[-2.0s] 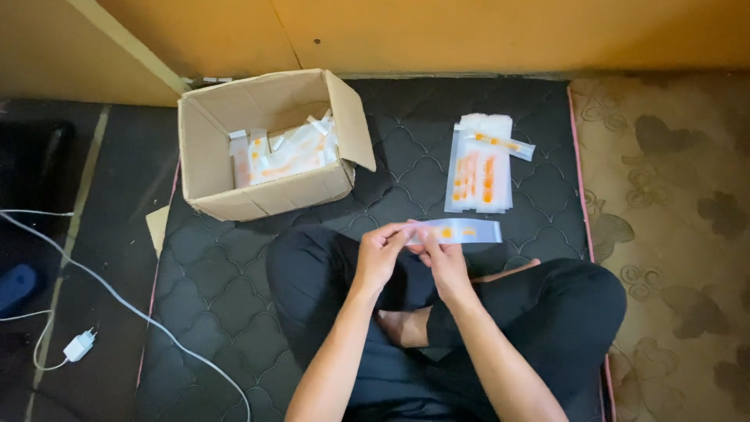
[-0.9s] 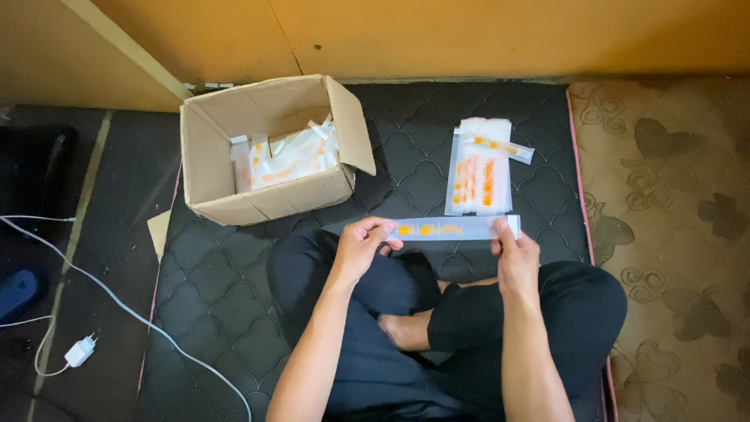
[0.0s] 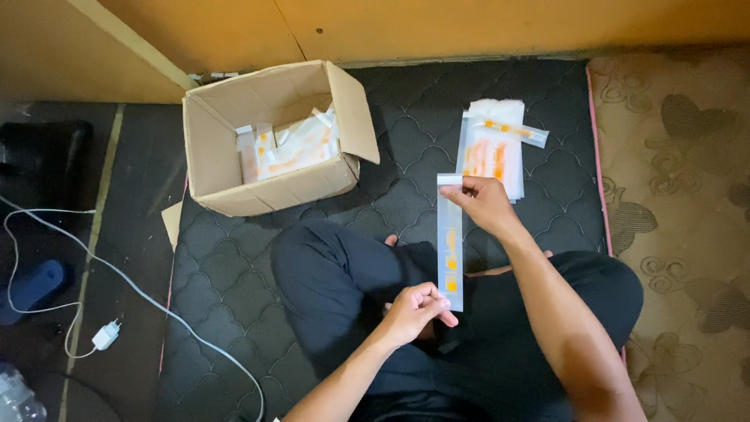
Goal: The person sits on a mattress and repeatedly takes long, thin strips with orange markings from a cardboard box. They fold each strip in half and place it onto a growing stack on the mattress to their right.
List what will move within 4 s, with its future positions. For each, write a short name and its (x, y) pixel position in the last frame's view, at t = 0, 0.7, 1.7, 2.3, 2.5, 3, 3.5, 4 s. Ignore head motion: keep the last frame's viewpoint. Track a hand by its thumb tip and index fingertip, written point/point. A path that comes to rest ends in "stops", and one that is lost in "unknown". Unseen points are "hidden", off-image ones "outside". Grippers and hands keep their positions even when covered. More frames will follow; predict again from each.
translucent strip with orange markings: (450, 243) (461, 248) (441, 223) (439, 223) (439, 223) (451, 208) (453, 213) (452, 214)
left hand: (450, 301)/(445, 312) (465, 302)/(467, 289) (443, 173)/(437, 143) (443, 176)/(440, 149) (441, 175)/(439, 149) (394, 187)/(396, 187) (390, 210)/(393, 215) (387, 211)/(391, 215)
right hand: (443, 191)/(448, 196) (447, 196)/(449, 182) (429, 272)/(444, 287) (427, 272)/(443, 287) (428, 272)/(443, 287) (498, 227)/(494, 229) (508, 212)/(504, 220) (503, 213)/(502, 222)

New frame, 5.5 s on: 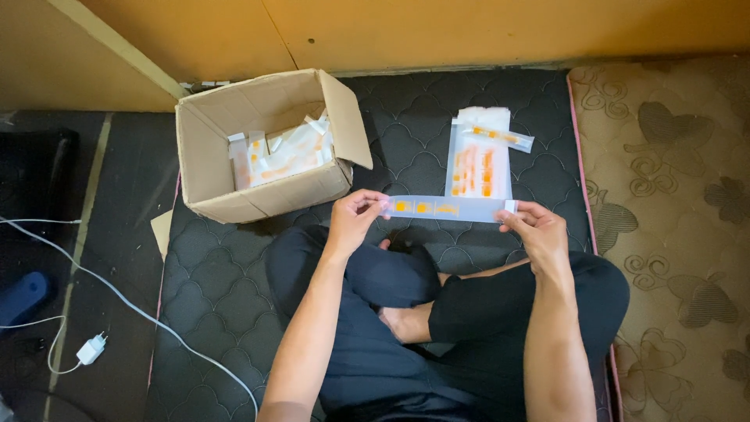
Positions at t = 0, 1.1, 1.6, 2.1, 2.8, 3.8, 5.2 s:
translucent strip with orange markings: (449, 209) (455, 197) (455, 177) (461, 166) (467, 164) hidden hidden
narrow folded strip with orange markings: (498, 137) (498, 137) (494, 134) (500, 141) (484, 124) (486, 136) (487, 138)
left hand: (385, 206)/(390, 199) (446, 223)/(445, 219) (450, 181)/(453, 179) (458, 171)/(452, 169) (467, 167)/(460, 168) (467, 152)/(451, 139) (287, 203)/(284, 187)
right hand: (499, 216)/(507, 201) (475, 166)/(474, 157) (504, 146)/(505, 141) (507, 151)/(508, 143) (500, 140)/(503, 129) (503, 146)/(502, 134) (328, 193)/(327, 177)

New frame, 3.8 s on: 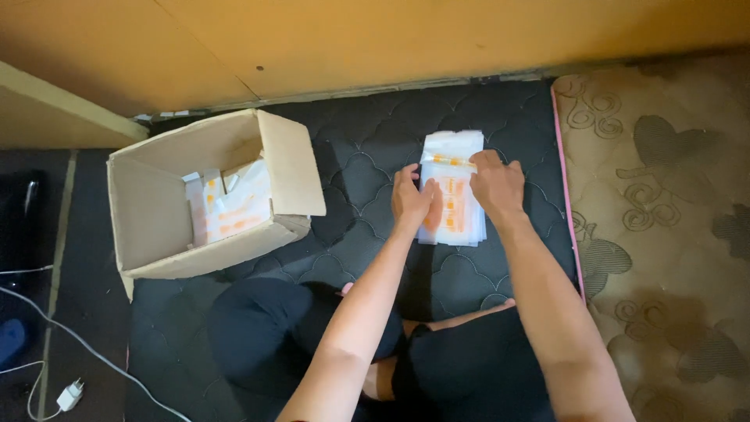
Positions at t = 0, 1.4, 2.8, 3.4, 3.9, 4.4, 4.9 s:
translucent strip with orange markings: hidden hidden (230, 215) (392, 273) (392, 273) (388, 272) (386, 261)
left hand: (432, 185)/(416, 169) (246, 245)/(246, 224) (168, 236)/(175, 233) (327, 264)/(336, 260) (329, 266)/(341, 265) (328, 266)/(340, 265) (323, 269)/(333, 257)
right hand: (475, 174)/(473, 161) (292, 229)/(291, 211) (288, 197)/(291, 191) (443, 272)/(447, 279) (446, 273)/(450, 279) (446, 269)/(450, 278) (446, 264)/(452, 248)

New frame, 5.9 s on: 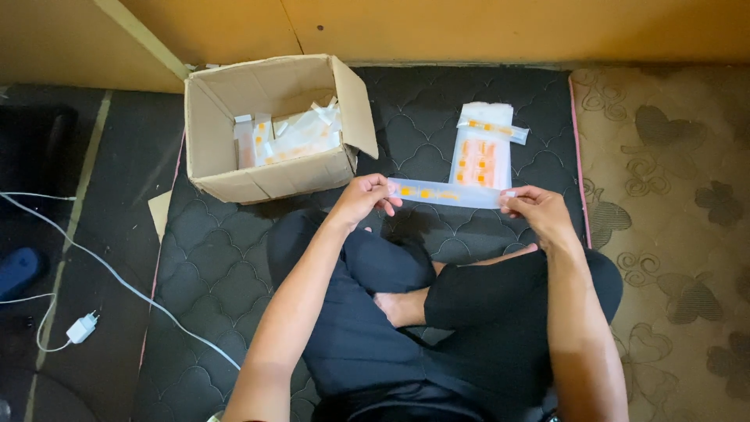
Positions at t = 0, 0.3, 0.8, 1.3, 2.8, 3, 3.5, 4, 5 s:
translucent strip with orange markings: (450, 195) (451, 192) (453, 199) (452, 190) (449, 211) (451, 220) (456, 221) (454, 226) (448, 180)
left hand: (392, 190)/(396, 192) (390, 190)/(395, 192) (392, 191)/(395, 194) (392, 186)/(394, 189) (443, 272)/(438, 271) (451, 278)/(445, 280) (450, 281)/(443, 283) (447, 285)/(439, 285) (446, 142)/(456, 127)
right hand: (503, 202)/(505, 194) (504, 197)/(508, 192) (395, 193)/(393, 200) (483, 184)/(488, 204) (449, 159)/(457, 172) (444, 167)/(453, 180) (453, 168)/(458, 178) (453, 172)/(459, 182) (458, 208)/(440, 236)

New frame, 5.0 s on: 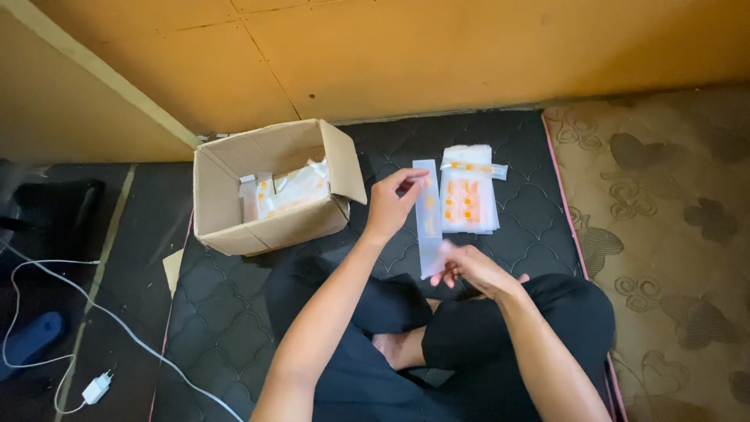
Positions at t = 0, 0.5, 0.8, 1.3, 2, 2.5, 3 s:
translucent strip with orange markings: (428, 219) (429, 248) (430, 250) (432, 248) (429, 235) (440, 230) (439, 229)
left hand: (421, 185)/(428, 171) (422, 202)/(417, 184) (424, 204)/(422, 188) (426, 204)/(427, 187) (396, 201)/(393, 194) (382, 228)/(386, 226) (382, 228)/(386, 230)
right hand: (440, 245)/(428, 273) (419, 288)/(425, 301) (418, 290)/(423, 300) (419, 290)/(422, 298) (450, 267)/(450, 273) (478, 226)/(478, 231) (478, 226)/(477, 226)

